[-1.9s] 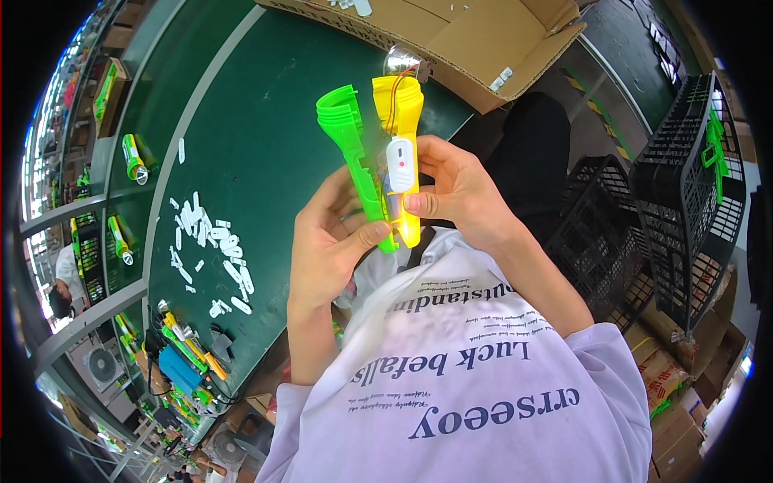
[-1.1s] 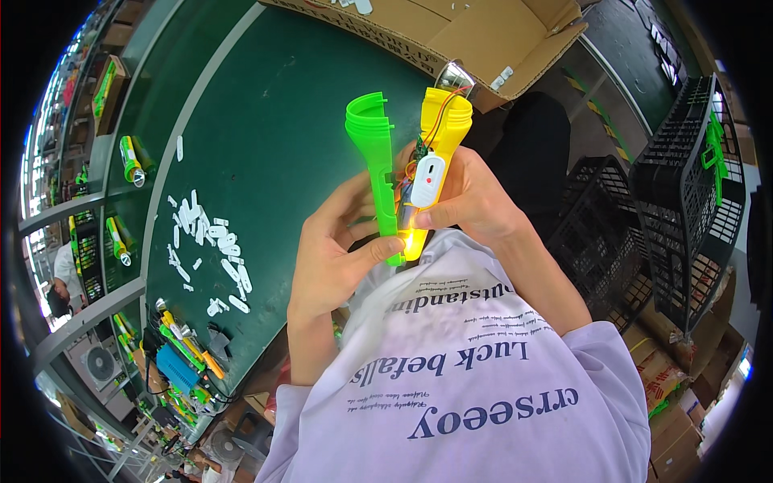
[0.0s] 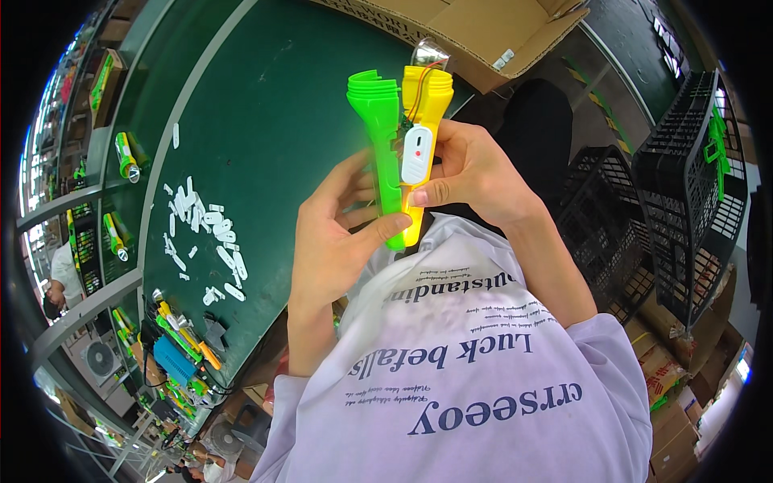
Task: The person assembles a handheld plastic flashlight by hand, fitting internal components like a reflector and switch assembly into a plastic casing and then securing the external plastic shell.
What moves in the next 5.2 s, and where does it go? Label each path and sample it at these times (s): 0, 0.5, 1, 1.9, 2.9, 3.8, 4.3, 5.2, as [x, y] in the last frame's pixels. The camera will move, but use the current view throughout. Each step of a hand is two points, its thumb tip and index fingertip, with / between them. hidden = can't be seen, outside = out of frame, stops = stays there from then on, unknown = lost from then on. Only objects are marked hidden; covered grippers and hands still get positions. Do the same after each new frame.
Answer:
green flashlight shell half: [384, 157] [393, 152] [391, 146] [387, 156] [390, 171] [416, 161] [422, 164] [413, 162]
yellow flashlight half with reflector: [420, 151] [423, 148] [428, 143] [416, 154] [370, 174] [396, 163] [400, 167] [387, 164]
white oval plastic cover: hidden hidden hidden hidden hidden [200, 205] [202, 207] [213, 221]
left hand: [412, 219]/[381, 151] [412, 212]/[386, 153] [411, 209]/[383, 145] [386, 187]/[367, 158] [403, 193]/[365, 173] [205, 220]/[196, 210] [208, 224]/[198, 213] [227, 222]/[207, 198]
right hand: [403, 200]/[391, 147] [408, 191]/[395, 148] [415, 191]/[398, 143] [405, 199]/[386, 152] [388, 230]/[365, 177] [402, 215]/[382, 149] [404, 217]/[385, 149] [399, 220]/[377, 156]

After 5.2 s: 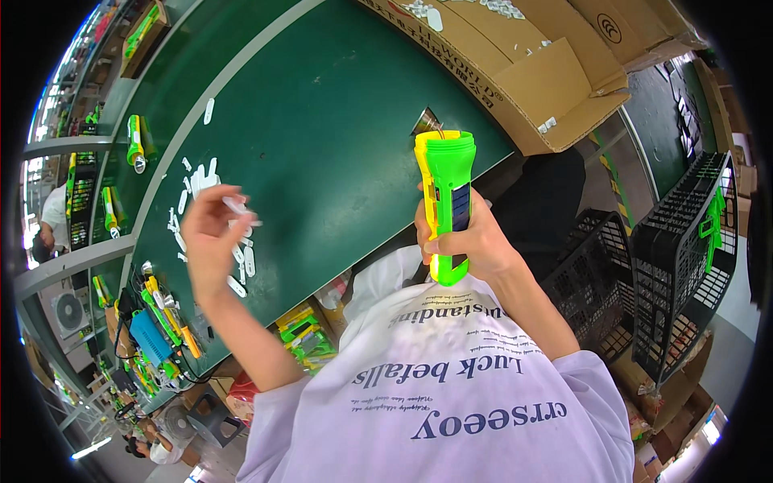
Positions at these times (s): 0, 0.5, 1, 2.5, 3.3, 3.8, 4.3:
green flashlight shell half: [453, 203] [459, 207] [457, 209] [463, 227] [492, 223] [508, 236] [490, 235]
yellow flashlight half with reflector: [429, 199] [436, 200] [434, 201] [438, 192] [463, 192] [479, 210] [458, 212]
white oval plastic cover: [239, 209] [425, 206] [435, 207] hidden hidden hidden hidden
left hand: [253, 214]/[238, 185] [435, 224]/[416, 187] [433, 211]/[427, 189] [476, 233]/[434, 185] [510, 243]/[460, 179] [506, 263]/[467, 188] [514, 251]/[455, 185]
right hand: [431, 252]/[420, 189] [433, 249]/[428, 189] [433, 251]/[428, 188] [420, 240]/[446, 210] [421, 244]/[432, 216] [428, 241]/[462, 206] [427, 249]/[457, 214]

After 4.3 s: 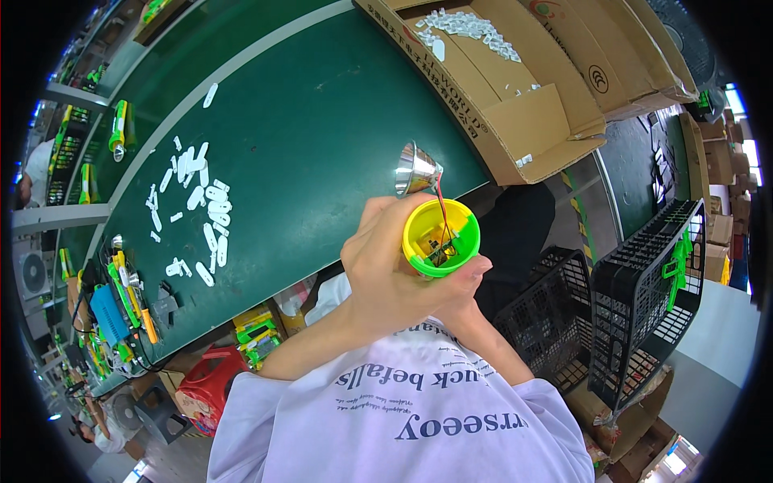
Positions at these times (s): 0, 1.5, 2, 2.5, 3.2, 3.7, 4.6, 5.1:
green flashlight shell half: [459, 251] [618, 216] [625, 215] [618, 201] [602, 194] [572, 169] [549, 167] [549, 171]
yellow flashlight half with reflector: [432, 227] [569, 252] [572, 249] [567, 243] [554, 241] [540, 215] [527, 207] [526, 210]
white oval plastic cover: hidden [566, 261] [571, 255] [568, 249] [556, 247] [546, 221] [535, 217] [535, 220]
small white switch button: hidden hidden [502, 44] [555, 229] hidden hidden hidden hidden
left hand: [481, 264]/[434, 200] [476, 46]/[476, 34] [497, 50]/[496, 47] [552, 227]/[559, 223] [554, 228]/[554, 173] [532, 220]/[528, 161] [521, 220]/[500, 163] [521, 226]/[502, 169]
right hand: [397, 260]/[429, 230] [545, 285]/[523, 260] [551, 277]/[530, 255] [547, 276]/[522, 254] [533, 270]/[508, 257] [520, 234]/[522, 218] [508, 235]/[514, 218] [507, 235]/[514, 219]

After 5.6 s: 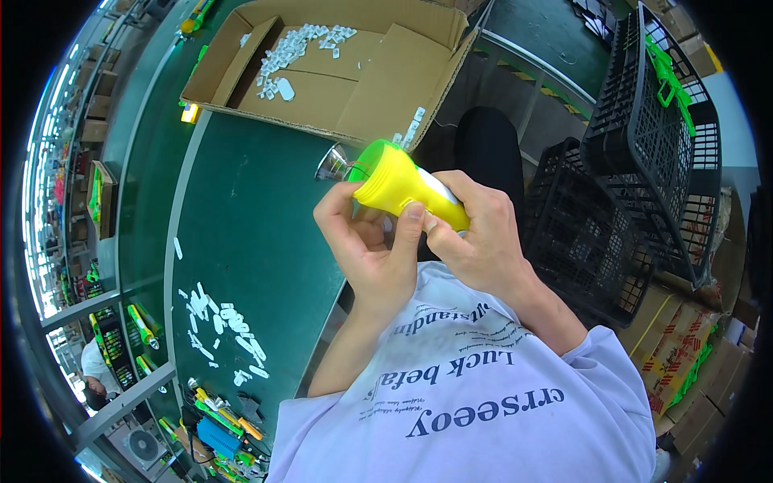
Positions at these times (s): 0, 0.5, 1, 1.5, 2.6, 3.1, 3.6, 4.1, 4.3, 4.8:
green flashlight shell half: [370, 157] [361, 176] [342, 250] [210, 222] [132, 260] stops
yellow flashlight half with reflector: [408, 193] [392, 208] [361, 267] [225, 219] [138, 257] stops
green flashlight shell half: [201, 58] [201, 58] [201, 58] [201, 58] [201, 58] [153, 110] [132, 131] [218, 212] [266, 231] [288, 260]
yellow flashlight half with reflector: [190, 114] [190, 114] [190, 114] [190, 114] [190, 114] [190, 114] [176, 132] [264, 230] [305, 241] [326, 253]
white oval plastic cover: [437, 186] [416, 198] [378, 250] [223, 228] hidden hidden hidden hidden hidden hidden
left hand: [418, 210]/[356, 178] [385, 229]/[311, 196] [318, 269]/[269, 234] [226, 240]/[230, 252] [179, 111]/[177, 110] [184, 110]/[181, 112] [188, 135]/[180, 136] [269, 245]/[256, 231] [315, 262]/[301, 248] [285, 262]/[288, 248]
right hand: [422, 222]/[428, 193] [418, 238]/[416, 197] [402, 255]/[386, 220] [355, 239]/[339, 227] [366, 224]/[352, 216] [368, 225]/[353, 218] [363, 225]/[349, 218] [308, 233]/[295, 219] [315, 246]/[301, 245] [338, 254]/[327, 249]

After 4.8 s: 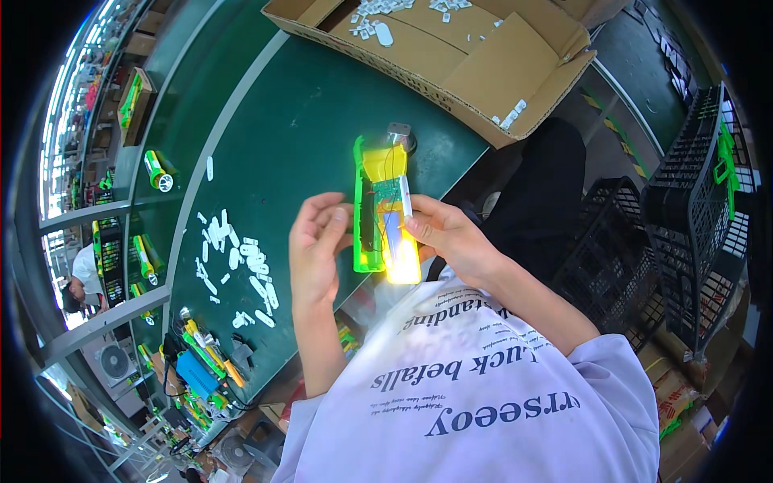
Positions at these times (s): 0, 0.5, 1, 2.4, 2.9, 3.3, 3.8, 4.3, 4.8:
green flashlight shell half: [366, 208] [365, 205] [376, 210] [397, 202] [379, 208] [383, 211] [394, 205] [432, 193] [435, 197]
yellow flashlight half with reflector: [394, 211] [404, 204] [415, 205] [420, 196] [371, 181] [362, 180] [368, 196] [406, 198] [408, 204]
white oval plastic cover: hidden hidden hidden hidden hidden hidden hidden [240, 255] [260, 249]
left hand: [339, 210]/[343, 195] [366, 224]/[366, 194] [390, 250]/[380, 202] [417, 235]/[391, 200] [405, 228]/[378, 207] [413, 227]/[380, 210] [379, 228]/[363, 225] [237, 257]/[234, 254] [254, 250]/[254, 241]
right hand: [404, 216]/[387, 208] [417, 215]/[403, 197] [418, 233]/[401, 201] [413, 232]/[403, 199] [413, 239]/[396, 193] [394, 229]/[393, 188] [386, 238]/[385, 195] [416, 237]/[408, 189] [417, 243]/[411, 198]

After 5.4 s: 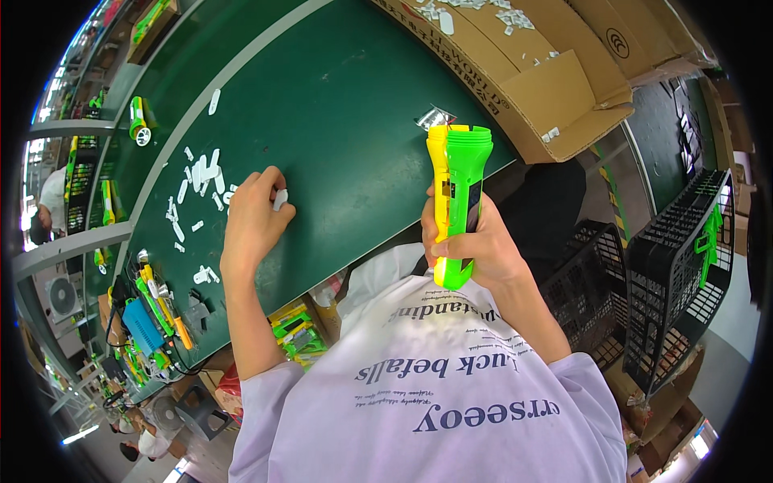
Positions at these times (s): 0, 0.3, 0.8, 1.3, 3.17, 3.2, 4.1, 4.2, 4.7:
green flashlight shell half: [463, 203] [460, 202] [460, 202] [455, 207] [633, 189] [635, 187] [621, 159] [611, 153] [578, 137]
yellow flashlight half with reflector: [441, 199] [435, 198] [435, 196] [429, 197] [595, 218] [597, 218] [587, 217] [578, 215] [552, 209]
white oval plastic cover: [279, 198] [384, 208] [436, 203] [434, 209] [607, 228] [607, 228] [605, 224] [597, 220] [573, 213]
small white switch button: hidden hidden hidden hidden hidden hidden [572, 178] [564, 181] [530, 187]
left hand: [283, 207]/[279, 190] [381, 213]/[371, 180] [435, 212]/[430, 182] [438, 202]/[427, 186] [494, 32]/[488, 24] [500, 35]/[492, 25] [570, 193]/[577, 169] [564, 199]/[570, 170] [540, 199]/[513, 185]
right hand: [437, 252]/[431, 197] [433, 252]/[426, 194] [432, 247]/[429, 183] [431, 254]/[424, 185] [585, 241]/[564, 214] [586, 243]/[564, 216] [591, 257]/[555, 231] [583, 255]/[546, 230] [562, 255]/[516, 233]

